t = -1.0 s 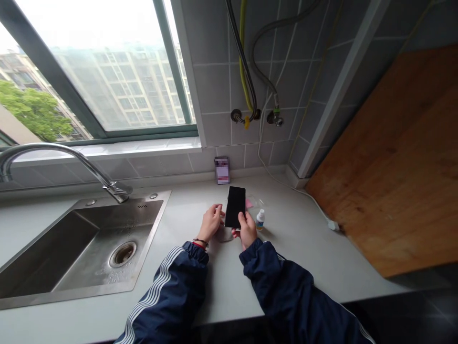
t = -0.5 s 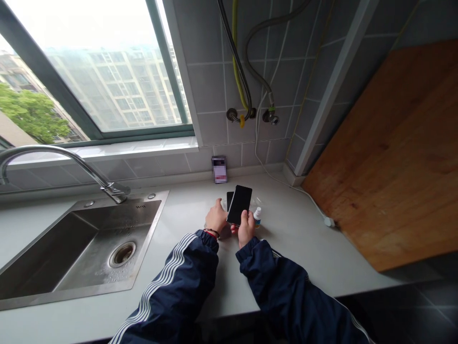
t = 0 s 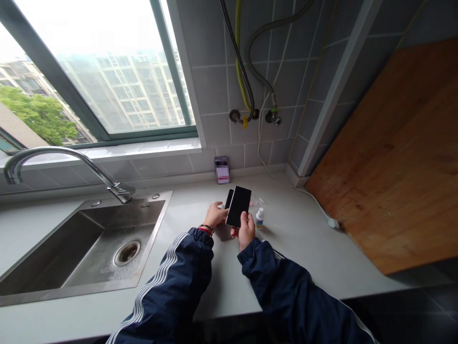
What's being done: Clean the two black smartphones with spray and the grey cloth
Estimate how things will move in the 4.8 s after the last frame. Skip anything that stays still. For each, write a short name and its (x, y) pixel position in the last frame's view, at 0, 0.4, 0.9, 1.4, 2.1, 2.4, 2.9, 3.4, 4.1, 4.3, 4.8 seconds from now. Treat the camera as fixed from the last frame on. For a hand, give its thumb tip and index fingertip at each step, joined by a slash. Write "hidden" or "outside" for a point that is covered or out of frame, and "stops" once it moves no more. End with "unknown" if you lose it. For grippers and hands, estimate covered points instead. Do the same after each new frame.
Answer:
black smartphone with rounded corners: (229, 200) (214, 207) (202, 207) (201, 209) (200, 209) (200, 208) (198, 209) (192, 210) (201, 207) stops
small white spray bottle: (259, 218) (259, 218) (259, 218) (259, 218) (259, 218) (259, 218) (260, 220) (256, 215) (249, 218) (241, 224) (232, 229)
left hand: (232, 209)/(227, 204) (217, 211)/(214, 212) (211, 213)/(212, 206) (200, 209)/(210, 206) (196, 208)/(209, 205) (195, 208)/(209, 204) (194, 209)/(208, 203) (191, 210)/(208, 204) (194, 209)/(211, 204) (195, 209)/(211, 203) (198, 210)/(214, 205)
right hand: (243, 210)/(241, 217) (243, 209)/(241, 215) (236, 209)/(237, 216) (234, 210)/(237, 214) (231, 218)/(240, 205) (230, 222)/(228, 217) (259, 214)/(269, 203) (252, 206)/(251, 212) (252, 199)/(245, 223) (239, 209)/(238, 230) (226, 218)/(235, 238)

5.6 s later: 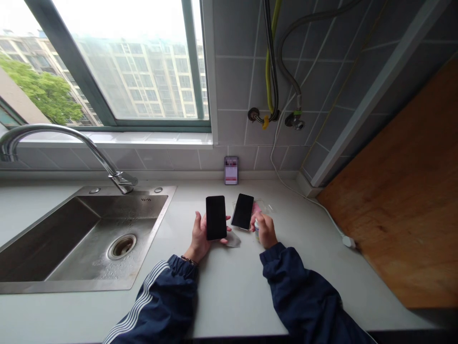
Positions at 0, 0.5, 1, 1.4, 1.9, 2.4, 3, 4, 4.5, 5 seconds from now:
black smartphone with rounded corners: (216, 217) (213, 217) (211, 217) (211, 216) (203, 213) (216, 220) (221, 224) (225, 228) (223, 224) (228, 228)
grey cleaning cloth: (233, 240) (233, 240) (227, 235) (228, 236) (227, 235) (233, 224) (234, 231) (227, 233) (224, 243) (227, 238)
left hand: (200, 211)/(220, 207) (197, 210)/(218, 208) (196, 210)/(216, 207) (195, 211)/(215, 207) (187, 209)/(209, 204) (201, 211)/(222, 210) (209, 213)/(229, 212) (210, 217)/(231, 217) (203, 213)/(228, 213) (209, 216)/(231, 214)
right hand: (258, 211)/(253, 226) (267, 210)/(264, 219) (230, 239)/(230, 236) (232, 237)/(232, 240) (229, 241)/(236, 239) (237, 232)/(242, 236) (235, 228)/(234, 221) (226, 234)/(231, 225) (221, 249)/(226, 229) (225, 235)/(228, 224)

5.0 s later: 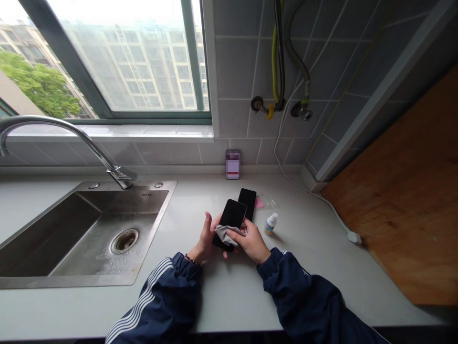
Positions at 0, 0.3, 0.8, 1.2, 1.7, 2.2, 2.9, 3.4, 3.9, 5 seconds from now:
black smartphone with rounded corners: (230, 224) (230, 226) (233, 237) (227, 219) (218, 211) (221, 212) (224, 223) (222, 224) (223, 211) (214, 214)
grey cleaning cloth: (229, 234) (230, 229) (245, 215) (227, 238) (220, 227) (223, 227) (232, 205) (227, 207) (218, 217) (215, 230)
left hand: (211, 212)/(233, 209) (213, 213)/(235, 211) (218, 218)/(242, 221) (207, 211)/(228, 206) (198, 208)/(221, 204) (201, 208)/(222, 205) (210, 211)/(224, 208) (209, 213)/(220, 211) (201, 210)/(215, 205) (205, 211)/(217, 209)
right hand: (227, 232)/(230, 220) (232, 225)/(232, 221) (248, 212)/(242, 220) (225, 236)/(239, 209) (226, 243)/(220, 235) (221, 249)/(215, 224) (222, 221)/(227, 197) (220, 223)/(221, 200) (217, 239)/(210, 215) (213, 255)/(204, 237)

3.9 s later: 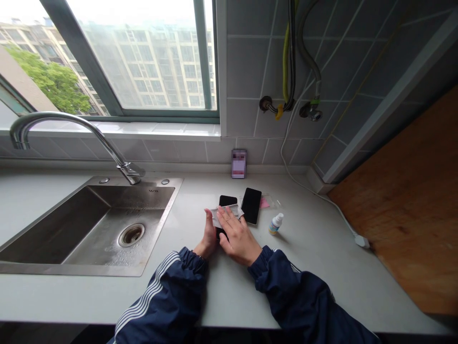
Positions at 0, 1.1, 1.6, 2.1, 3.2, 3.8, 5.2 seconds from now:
grey cleaning cloth: (223, 215) (221, 228) (237, 208) (223, 222) (236, 205) (221, 223) (234, 214)
right hand: (222, 236)/(216, 213) (218, 252)/(210, 234) (226, 229)/(234, 204) (211, 254)/(214, 221) (227, 229)/(238, 204) (214, 255)/(213, 224) (221, 237)/(225, 211)

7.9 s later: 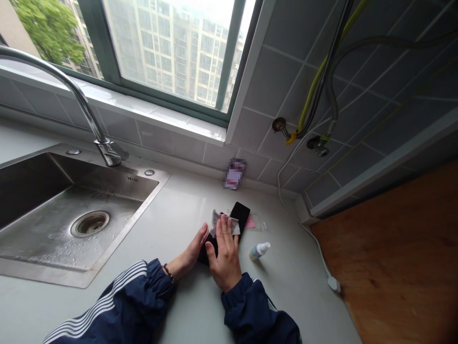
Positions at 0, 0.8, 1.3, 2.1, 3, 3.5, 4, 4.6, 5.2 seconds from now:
black smartphone with rounded corners: hidden (212, 242) (211, 242) (212, 225) (210, 224) (209, 225) (209, 246) (210, 240) (216, 227)
grey cleaning cloth: (224, 225) (222, 225) (222, 225) (212, 236) (209, 237) (209, 237) (220, 224) (217, 229) (213, 233)
right hand: (209, 244)/(218, 221) (210, 244)/(215, 221) (209, 245)/(216, 221) (201, 255)/(198, 233) (200, 256)/(196, 235) (201, 255)/(196, 236) (212, 243)/(217, 221) (204, 250)/(210, 225) (206, 250)/(206, 228)

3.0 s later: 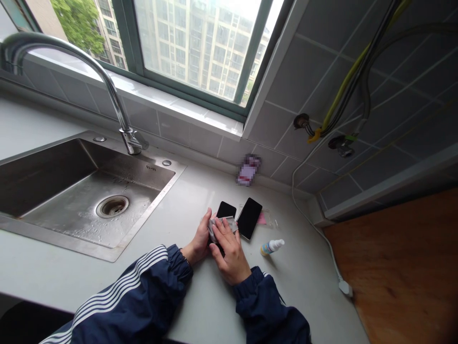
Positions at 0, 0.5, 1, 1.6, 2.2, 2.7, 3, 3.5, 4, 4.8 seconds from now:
black smartphone with rounded corners: (225, 216) (224, 216) (223, 236) (223, 232) (230, 220) (227, 215) (217, 214) (225, 228) (227, 236) (226, 232)
grey cleaning cloth: (223, 228) (222, 228) (234, 217) (231, 221) (227, 224) (221, 228) (216, 233) (232, 221) (240, 217) (230, 224)
left hand: (213, 208)/(227, 216) (213, 211)/(226, 213) (220, 218)/(226, 217) (215, 214)/(223, 213) (216, 212)/(227, 217) (210, 208)/(228, 210) (200, 203)/(225, 205) (212, 207)/(232, 213) (222, 215)/(238, 217) (217, 215)/(229, 219)
right hand: (214, 245)/(211, 225) (215, 244)/(211, 226) (226, 234)/(232, 213) (218, 240)/(224, 216) (220, 240)/(220, 220) (208, 253)/(212, 226) (210, 252)/(206, 238) (226, 236)/(229, 216) (227, 234)/(245, 212) (216, 247)/(220, 220)

